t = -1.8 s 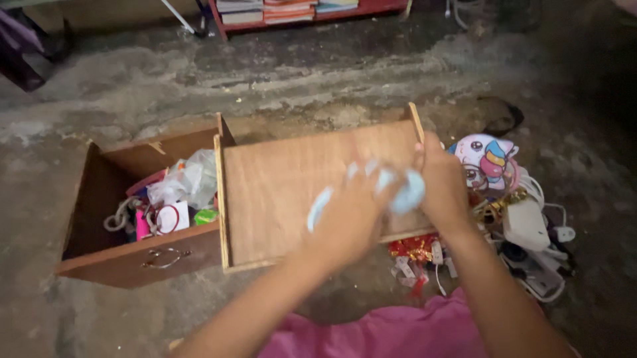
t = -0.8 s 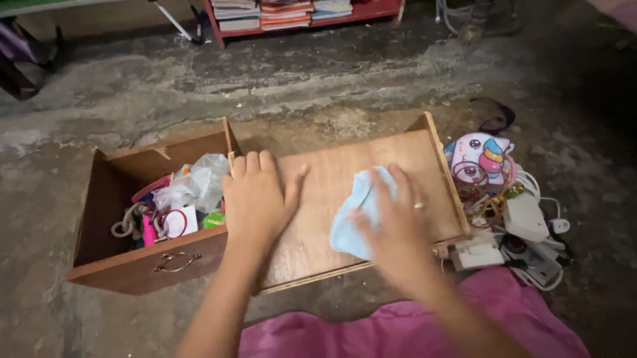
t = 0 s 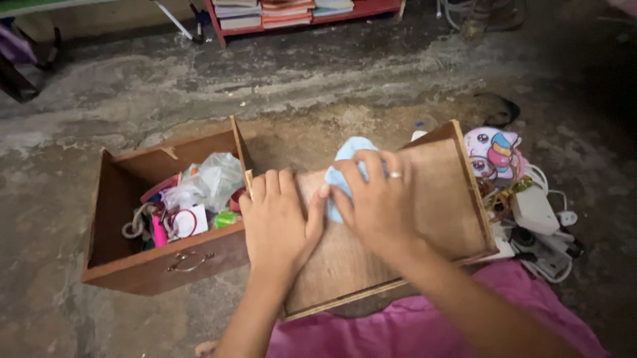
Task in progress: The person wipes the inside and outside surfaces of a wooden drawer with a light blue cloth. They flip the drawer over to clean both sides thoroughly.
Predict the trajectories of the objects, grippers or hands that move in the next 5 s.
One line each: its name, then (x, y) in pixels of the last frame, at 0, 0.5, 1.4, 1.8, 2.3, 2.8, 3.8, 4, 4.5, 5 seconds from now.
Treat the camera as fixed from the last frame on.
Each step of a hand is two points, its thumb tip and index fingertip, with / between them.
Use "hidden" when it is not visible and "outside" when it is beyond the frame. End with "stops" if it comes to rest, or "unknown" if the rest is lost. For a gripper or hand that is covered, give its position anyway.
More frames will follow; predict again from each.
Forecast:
empty wooden drawer: (370, 219) (378, 243) (372, 208) (375, 216) (375, 218) (374, 218) (374, 220) (367, 225) (364, 220) (366, 212)
light blue cloth: (350, 171) (452, 217) (282, 200) (386, 240) (317, 212) (346, 250) (429, 167) (432, 238) (459, 240) (437, 176)
left hand: (322, 186)/(291, 176) (268, 192)/(256, 165) (251, 174)/(255, 156) (272, 182)/(257, 162) (265, 187)/(254, 165) (265, 185)/(254, 166) (263, 186)/(252, 164) (261, 186)/(249, 165) (266, 189)/(252, 166) (402, 163)/(375, 140)
right hand: (346, 185)/(353, 161) (435, 218)/(454, 206) (274, 199)/(265, 171) (385, 219)/(394, 200) (318, 201)/(315, 180) (350, 242)/(360, 220) (429, 154)/(436, 144) (443, 207)/(453, 193) (465, 204)/(471, 193) (447, 162)/(449, 151)

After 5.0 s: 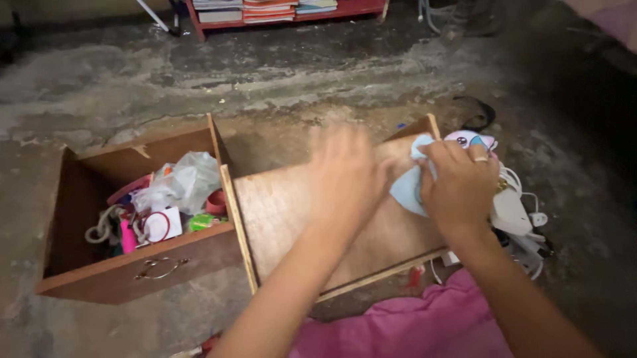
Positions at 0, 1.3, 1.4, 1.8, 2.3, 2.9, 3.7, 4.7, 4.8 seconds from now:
light blue cloth: (413, 179) (435, 237) (427, 210) (430, 217) (420, 199) (423, 211) (425, 213) (435, 233) (427, 221)
left hand: (379, 165)/(353, 141) (393, 136)/(366, 154) (391, 136)/(366, 153) (393, 136)/(370, 158) (394, 136)/(369, 159) (393, 135)/(368, 156) (394, 141)/(369, 158) stops
right hand: (422, 165)/(425, 155) (446, 220)/(444, 207) (436, 189)/(438, 177) (442, 203)/(440, 187) (435, 178)/(437, 169) (441, 193)/(441, 177) (442, 195)/(441, 179) (447, 224)/(444, 205) (441, 204)/(441, 188)

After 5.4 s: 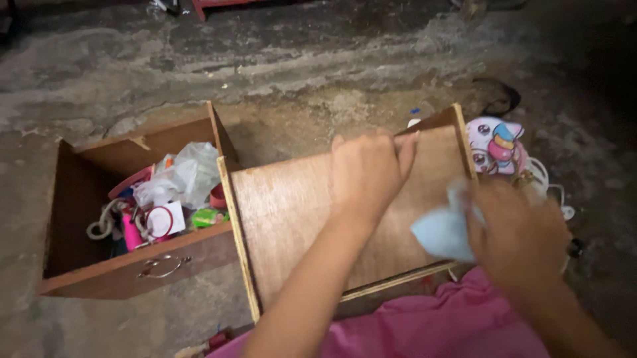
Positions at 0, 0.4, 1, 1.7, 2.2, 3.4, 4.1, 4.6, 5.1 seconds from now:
light blue cloth: (444, 227) (450, 237) (452, 250) (438, 202) (443, 220) (434, 193) (430, 163) (431, 182) (428, 198)
right hand: (463, 211)/(468, 193) (469, 227)/(471, 204) (470, 238)/(467, 218) (458, 183)/(463, 168) (460, 199)/(466, 184) (448, 167)/(457, 154) (442, 142)/(450, 131) (442, 156)/(453, 145) (445, 169)/(456, 158)

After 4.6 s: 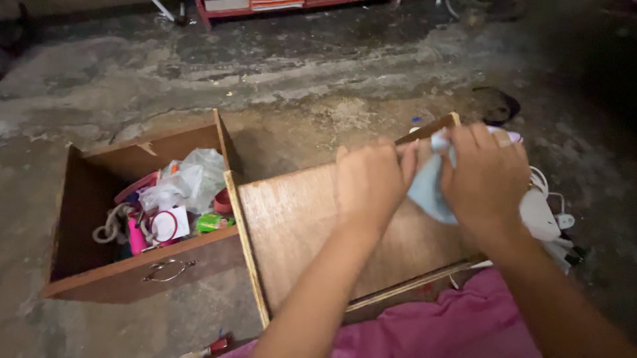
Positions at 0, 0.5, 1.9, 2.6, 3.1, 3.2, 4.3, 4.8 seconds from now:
light blue cloth: (432, 181) (429, 197) (431, 197) (451, 247) (438, 231) (447, 241) (359, 278) (281, 331)
left hand: (415, 142)/(387, 158) (414, 142)/(389, 156) (415, 146)/(388, 164) (413, 145)/(385, 162) (412, 143)/(384, 162) (409, 145)/(383, 156) (259, 170)/(240, 173) (242, 165)/(241, 170)
right hand: (442, 156)/(453, 144) (445, 168)/(456, 157) (450, 181)/(457, 165) (460, 233)/(471, 218) (450, 206)/(458, 192) (461, 231)/(463, 215) (363, 305)/(356, 292) (287, 334)/(285, 317)

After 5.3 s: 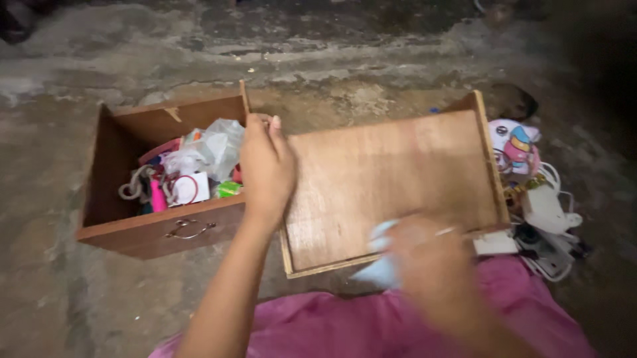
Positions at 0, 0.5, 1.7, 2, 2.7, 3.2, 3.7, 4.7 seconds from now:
empty wooden drawer: (386, 186) (383, 190) (382, 191) (389, 197) (390, 195) (385, 199) (387, 201) (393, 199)
light blue cloth: (382, 259) (463, 243) (422, 254) (331, 273) (298, 275) (438, 254) (425, 259) (304, 289)
right hand: (396, 252)/(392, 236) (457, 223)/(455, 217) (427, 234)/(429, 229) (348, 267)/(353, 257) (314, 275)/(320, 264) (442, 236)/(445, 233) (434, 235)/(434, 232) (325, 268)/(329, 265)

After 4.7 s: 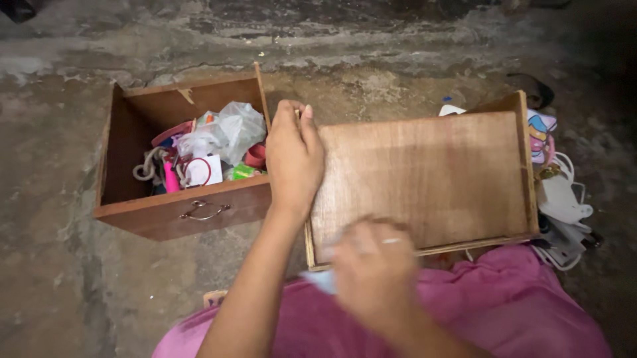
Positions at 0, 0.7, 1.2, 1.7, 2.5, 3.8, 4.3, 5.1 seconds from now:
light blue cloth: (326, 273) (326, 277) (468, 245) (430, 247) (477, 229) (389, 262) (319, 271) (389, 257)
right hand: (347, 253)/(351, 250) (343, 255)/(349, 251) (481, 215)/(482, 217) (444, 221)/(446, 221) (490, 196)/(491, 198) (405, 239)/(405, 232) (337, 248)/(344, 244) (404, 236)/(402, 229)

